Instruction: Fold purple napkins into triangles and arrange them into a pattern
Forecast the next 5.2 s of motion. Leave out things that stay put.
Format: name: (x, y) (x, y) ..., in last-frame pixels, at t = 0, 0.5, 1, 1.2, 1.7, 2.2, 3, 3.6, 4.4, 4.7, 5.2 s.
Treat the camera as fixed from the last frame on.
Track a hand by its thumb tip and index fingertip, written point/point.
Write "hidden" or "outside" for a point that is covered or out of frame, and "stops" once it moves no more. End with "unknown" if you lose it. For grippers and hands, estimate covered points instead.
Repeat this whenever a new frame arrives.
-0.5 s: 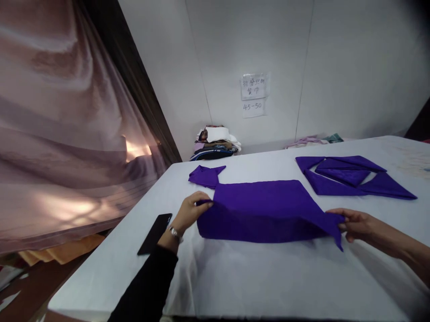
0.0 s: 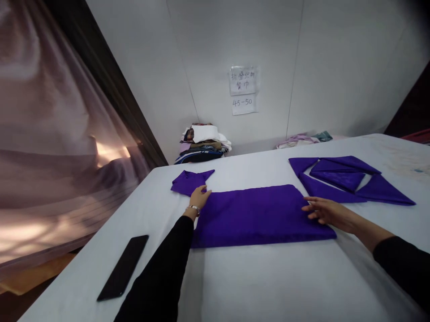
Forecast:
purple cloth napkin: (259, 216) (253, 216) (250, 217) (251, 218) (256, 216) (260, 218) (259, 215) (257, 216) (258, 230) (260, 239) (253, 236)
left hand: (211, 191)/(209, 188) (204, 222)/(198, 217) (197, 225)/(195, 221) (197, 226)/(196, 222) (197, 227)/(195, 221) (197, 219)/(195, 213) (247, 223)/(245, 207) (232, 232)/(227, 216) (201, 263)/(217, 249) (222, 275)/(220, 248) (228, 221)/(217, 210)
right hand: (310, 204)/(305, 199) (306, 204)/(307, 202) (301, 196)/(302, 198) (302, 192)/(303, 195) (299, 190)/(299, 188) (293, 193)/(293, 188) (279, 230)/(271, 213) (276, 236)/(267, 219) (337, 250)/(313, 238) (304, 262)/(288, 237) (263, 215)/(262, 201)

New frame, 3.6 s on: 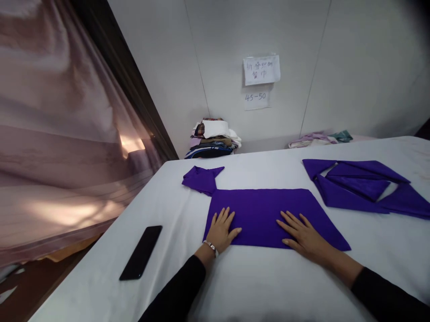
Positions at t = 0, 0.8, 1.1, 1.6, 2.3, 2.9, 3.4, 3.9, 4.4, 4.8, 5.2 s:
purple cloth napkin: (265, 217) (266, 231) (269, 241) (260, 236) (262, 236) (273, 239) (270, 239) (267, 239) (271, 237) (271, 237) (265, 238)
left hand: (240, 231)/(235, 214) (210, 257)/(225, 245) (230, 271)/(228, 244) (237, 219)/(226, 207) (236, 219)/(225, 207) (260, 259)/(250, 232) (241, 229)/(232, 213) (216, 214)/(208, 205) (213, 239)/(205, 225) (209, 243)/(202, 231) (209, 242)/(200, 230)
right hand: (284, 239)/(276, 220) (349, 261)/(324, 245) (313, 268)/(297, 242) (272, 216)/(271, 202) (284, 259)/(278, 231) (288, 274)/(278, 243) (276, 247)/(270, 222) (298, 214)/(297, 200) (287, 243)/(281, 221) (291, 249)/(285, 225) (297, 236)/(293, 215)

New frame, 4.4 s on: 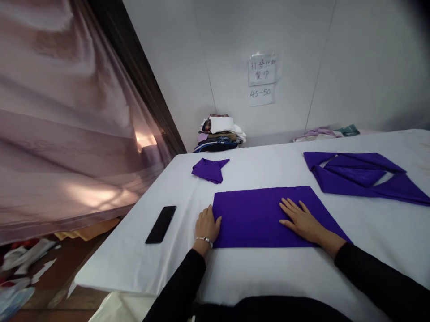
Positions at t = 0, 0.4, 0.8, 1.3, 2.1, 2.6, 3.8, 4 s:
purple cloth napkin: (269, 216) (268, 216) (264, 216) (264, 217) (299, 210) (298, 215) stops
left hand: (219, 216)/(212, 205) (216, 219)/(209, 211) (215, 218)/(208, 210) (216, 218)/(208, 210) (336, 197)/(315, 172) (280, 221)/(276, 204) (287, 225)/(277, 208) (287, 225)/(277, 208)
right hand: (282, 220)/(278, 203) (285, 224)/(281, 206) (291, 215)/(290, 198) (263, 208)/(262, 194) (325, 193)/(305, 194) (324, 210)/(314, 195) (329, 220)/(322, 200) (338, 231)/(333, 211)

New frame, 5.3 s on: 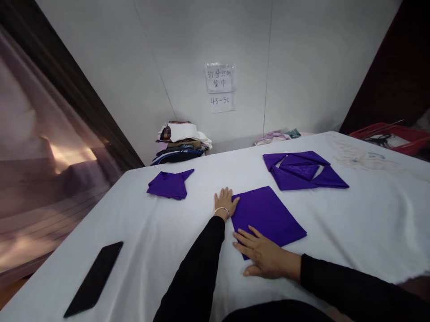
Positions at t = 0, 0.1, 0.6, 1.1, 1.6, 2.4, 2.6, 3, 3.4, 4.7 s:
purple cloth napkin: (265, 219) (264, 220) (260, 220) (261, 219) (262, 219) (249, 224) (248, 223) (234, 224) (231, 225) (235, 225)
left hand: (238, 198)/(230, 190) (233, 195)/(225, 189) (253, 254)/(253, 240) (249, 252)/(252, 254) (252, 250)/(260, 246) (241, 250)/(251, 243) (252, 251)/(258, 248) (211, 243)/(221, 238) (215, 232)/(220, 224) (224, 218)/(213, 208)
right hand: (247, 279)/(233, 244) (247, 279)/(232, 244) (291, 244)/(279, 233) (299, 241)/(287, 237) (300, 244)/(287, 239) (275, 270)/(262, 261) (277, 238)/(264, 232) (277, 240)/(262, 235) (254, 232)/(244, 223) (248, 233)/(241, 215)

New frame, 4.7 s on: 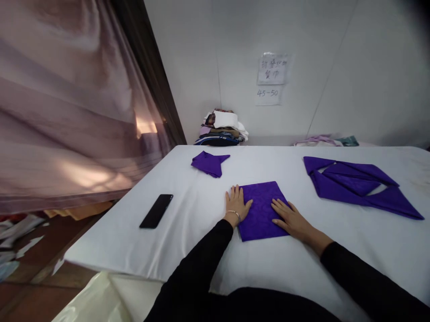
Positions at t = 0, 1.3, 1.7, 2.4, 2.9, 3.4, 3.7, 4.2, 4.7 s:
purple cloth napkin: (261, 210) (259, 214) (248, 212) (246, 210) (245, 208) stops
left hand: (253, 201)/(243, 190) (240, 230)/(252, 226) (229, 238)/(234, 222) (220, 233)/(219, 219) (216, 230)/(218, 219) (218, 228)/(220, 217) (249, 219)/(244, 203) (251, 221)/(241, 203) (251, 221)/(241, 204)
right hand: (273, 221)/(269, 204) (287, 239)/(274, 229) (264, 210)/(264, 214) (249, 196)/(247, 195) (248, 195)/(246, 191) (247, 195)/(246, 192) (246, 195)/(246, 190) (246, 196)/(244, 189) (276, 188)/(274, 182)

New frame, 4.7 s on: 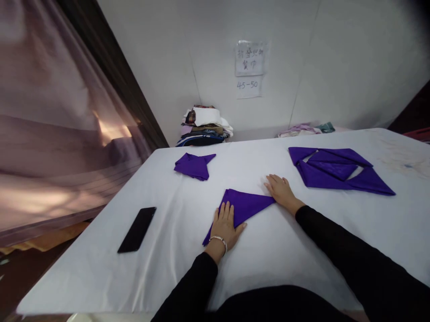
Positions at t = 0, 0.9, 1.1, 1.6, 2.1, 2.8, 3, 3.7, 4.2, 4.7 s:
purple cloth napkin: (236, 207) (239, 211) (239, 212) (238, 212) (238, 210) (238, 206) (236, 204) (239, 206) (241, 218) (249, 229)
left hand: (244, 223)/(233, 205) (208, 249)/(197, 230) (208, 253)/(203, 243) (202, 248)/(207, 246) (239, 235)/(230, 213) (233, 231)/(226, 213) (232, 230)/(225, 212) (212, 226)/(223, 218) (221, 255)/(235, 244) (240, 244)/(244, 242)
right hand: (266, 184)/(264, 178) (236, 217)/(230, 202) (236, 217)/(230, 202) (237, 217)/(230, 202) (236, 217)/(230, 202) (225, 207)/(221, 192) (224, 205)/(221, 190) (250, 228)/(242, 206) (261, 234)/(252, 211) (250, 263)/(247, 264)

